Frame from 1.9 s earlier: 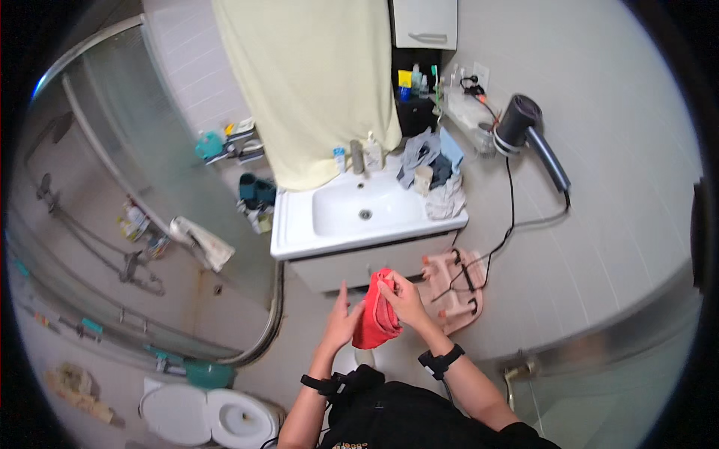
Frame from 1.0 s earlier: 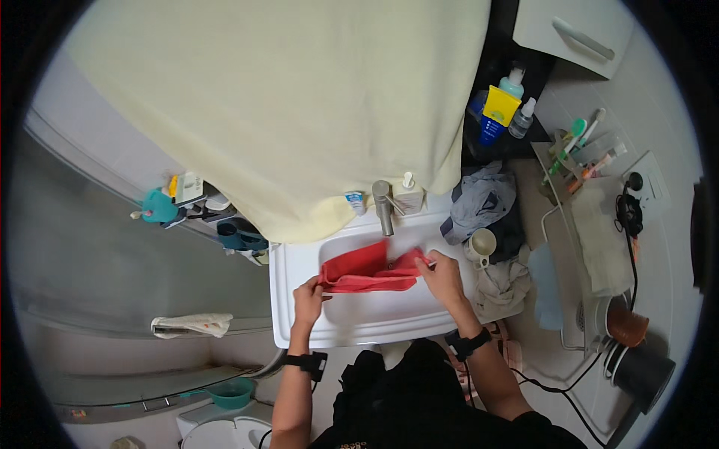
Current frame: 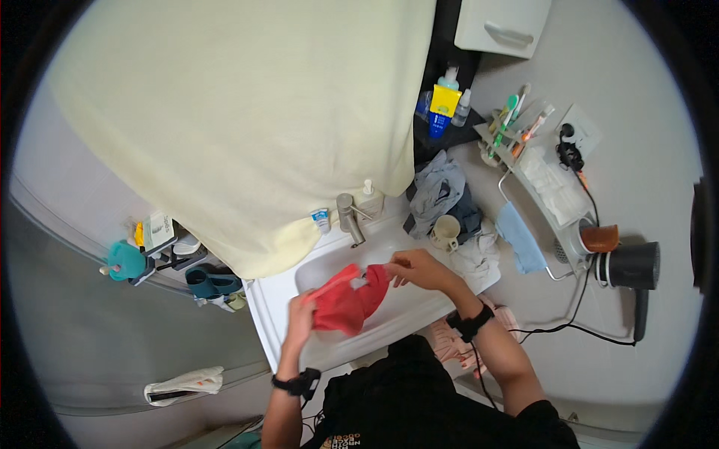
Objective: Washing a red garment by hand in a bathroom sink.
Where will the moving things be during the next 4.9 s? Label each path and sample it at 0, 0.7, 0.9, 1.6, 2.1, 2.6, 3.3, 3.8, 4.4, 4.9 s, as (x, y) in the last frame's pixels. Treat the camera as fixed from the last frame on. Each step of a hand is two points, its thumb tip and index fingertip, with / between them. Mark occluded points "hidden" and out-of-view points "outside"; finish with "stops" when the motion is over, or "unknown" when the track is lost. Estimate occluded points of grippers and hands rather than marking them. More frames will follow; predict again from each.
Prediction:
red garment: (348, 301) (298, 311) (306, 302) (315, 293) (314, 301) (313, 316) (313, 314) (329, 243) (355, 204) (365, 260)
left hand: (313, 304)/(323, 295) (234, 316)/(244, 323) (255, 310)/(263, 308) (285, 294)/(290, 296) (298, 296)/(303, 284) (296, 311)/(301, 300) (294, 295)/(300, 286) (322, 176)/(325, 186) (242, 180)/(251, 197) (307, 241)/(307, 245)
right hand: (388, 267)/(391, 274) (362, 305)/(361, 292) (362, 308)/(362, 293) (365, 296)/(362, 280) (380, 213)/(371, 228) (368, 218)/(364, 219) (365, 207)/(362, 210) (344, 253)/(330, 211) (397, 170)/(414, 155) (384, 228)/(390, 205)

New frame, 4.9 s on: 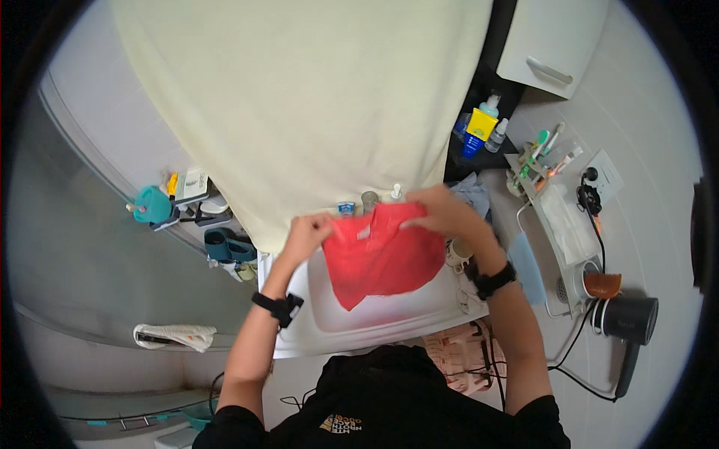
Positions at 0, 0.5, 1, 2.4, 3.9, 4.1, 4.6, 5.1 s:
red garment: (380, 254) (372, 254) (374, 300) (373, 292) (372, 270) (372, 275) (381, 307) (382, 319)
left hand: (331, 224)/(330, 228) (327, 254)/(326, 252) (348, 315)/(350, 303) (359, 288)/(354, 282) (369, 293)/(363, 276) (369, 300)/(363, 274) (385, 323)/(375, 300) (383, 320)/(375, 316)
right hand: (404, 227)/(414, 208) (400, 259)/(407, 243) (402, 316)/(391, 287) (394, 280)/(390, 274) (389, 288)/(384, 271) (387, 293)/(381, 267) (389, 322)/(384, 299) (383, 324)/(385, 312)

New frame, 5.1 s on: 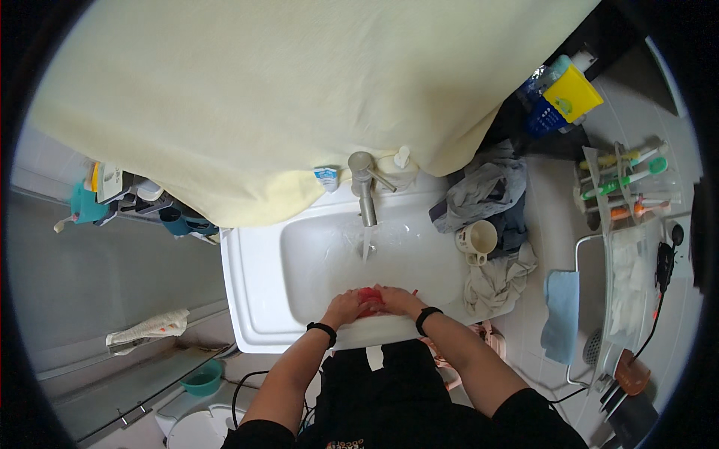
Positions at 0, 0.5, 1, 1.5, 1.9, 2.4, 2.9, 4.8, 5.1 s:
red garment: (370, 300) (370, 293) (367, 249) (368, 297) (368, 297) (365, 299) (366, 246) (342, 251) (348, 270)
left hand: (370, 303)/(361, 293) (367, 301)/(357, 286) (368, 279)/(360, 247) (374, 309)/(362, 289) (371, 301)/(358, 296) (367, 304)/(355, 293) (363, 275)/(357, 247) (352, 273)/(339, 251) (352, 294)/(343, 267)
right hand: (370, 306)/(374, 289) (377, 299)/(375, 282) (371, 283)/(368, 243) (370, 317)/(370, 287) (366, 309)/(373, 291) (367, 310)/(369, 291) (366, 275)/(367, 244) (363, 276)/(358, 246) (378, 281)/(369, 257)

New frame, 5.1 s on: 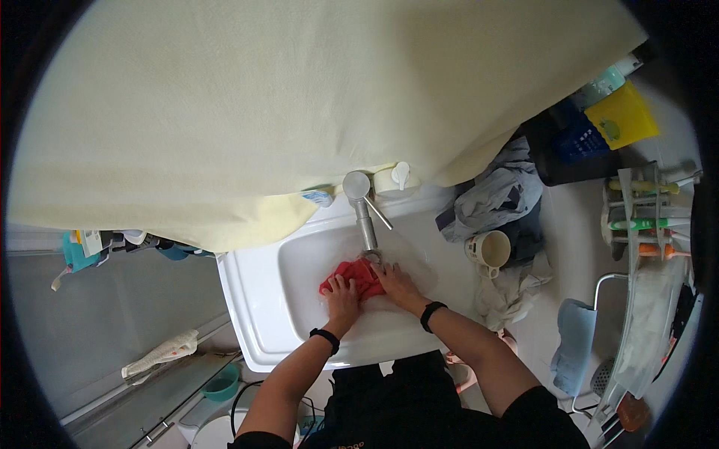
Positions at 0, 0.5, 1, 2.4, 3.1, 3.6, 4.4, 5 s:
red garment: (354, 278) (363, 258) (387, 309) (373, 313) (374, 312) (357, 325) (325, 327) (346, 304)
left hand: (360, 302)/(348, 275) (364, 279)/(354, 247) (379, 319)/(372, 297) (383, 328)/(368, 307) (381, 321)/(362, 317) (348, 344)/(339, 339) (319, 349)/(313, 340) (326, 313)/(336, 304)
right hand: (386, 288)/(375, 263) (372, 273)/(366, 244) (378, 308)/(378, 294) (368, 319)/(380, 305) (368, 314)/(380, 314) (372, 283)/(376, 277) (357, 267)/(358, 256) (367, 262)/(355, 262)

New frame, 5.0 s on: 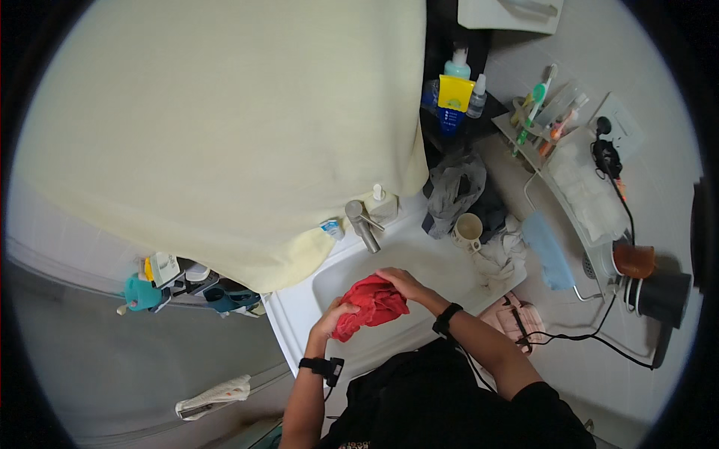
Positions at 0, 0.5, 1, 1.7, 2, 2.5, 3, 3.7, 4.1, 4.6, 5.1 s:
red garment: (371, 303) (349, 290) (356, 281) (365, 281) (364, 288) (369, 283) (367, 288) (353, 287) (334, 302) (356, 298) (370, 301)
left hand: (356, 304)/(363, 302) (334, 278)/(350, 276) (344, 271)/(354, 267) (327, 303)/(313, 270) (347, 287)/(365, 260) (345, 268)/(351, 255) (347, 274)/(354, 260) (343, 261)/(357, 251) (327, 277)/(339, 269) (339, 290)/(343, 287) (357, 287)/(362, 278)
right hand: (379, 269)/(372, 275) (356, 308)/(344, 273) (346, 289)/(350, 268) (357, 290)/(355, 279) (348, 285)/(345, 288) (365, 269)/(356, 276) (354, 298)/(354, 285) (343, 302)/(339, 278) (320, 321)/(325, 295) (348, 311)/(353, 293) (357, 315)/(363, 290)

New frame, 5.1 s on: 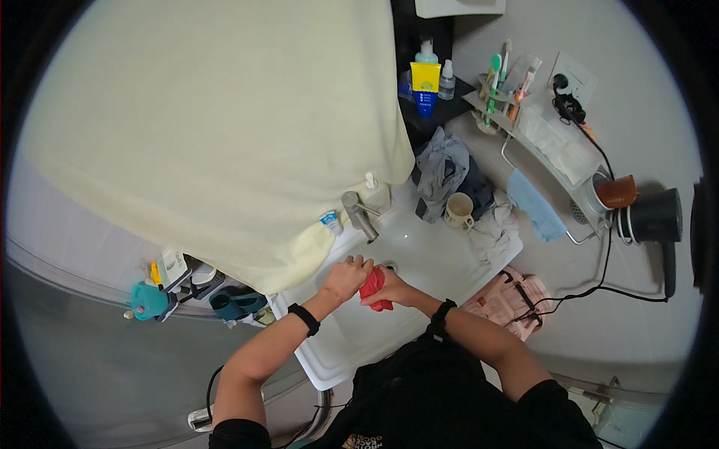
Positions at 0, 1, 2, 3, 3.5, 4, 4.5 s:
red garment: (374, 287) (372, 295) (355, 267) (353, 268) (370, 279) (372, 288) (435, 277)
left hand: (359, 275)/(363, 266) (355, 306)/(357, 300) (369, 246)/(361, 248) (349, 234)/(349, 246) (371, 248)/(367, 251) (363, 269)/(367, 271) (396, 288)/(391, 272)
right hand: (363, 301)/(366, 278) (376, 313)/(376, 303) (345, 297)/(350, 286) (351, 303)/(352, 279) (355, 287)/(360, 281) (381, 306)/(383, 296) (436, 296)/(447, 281)

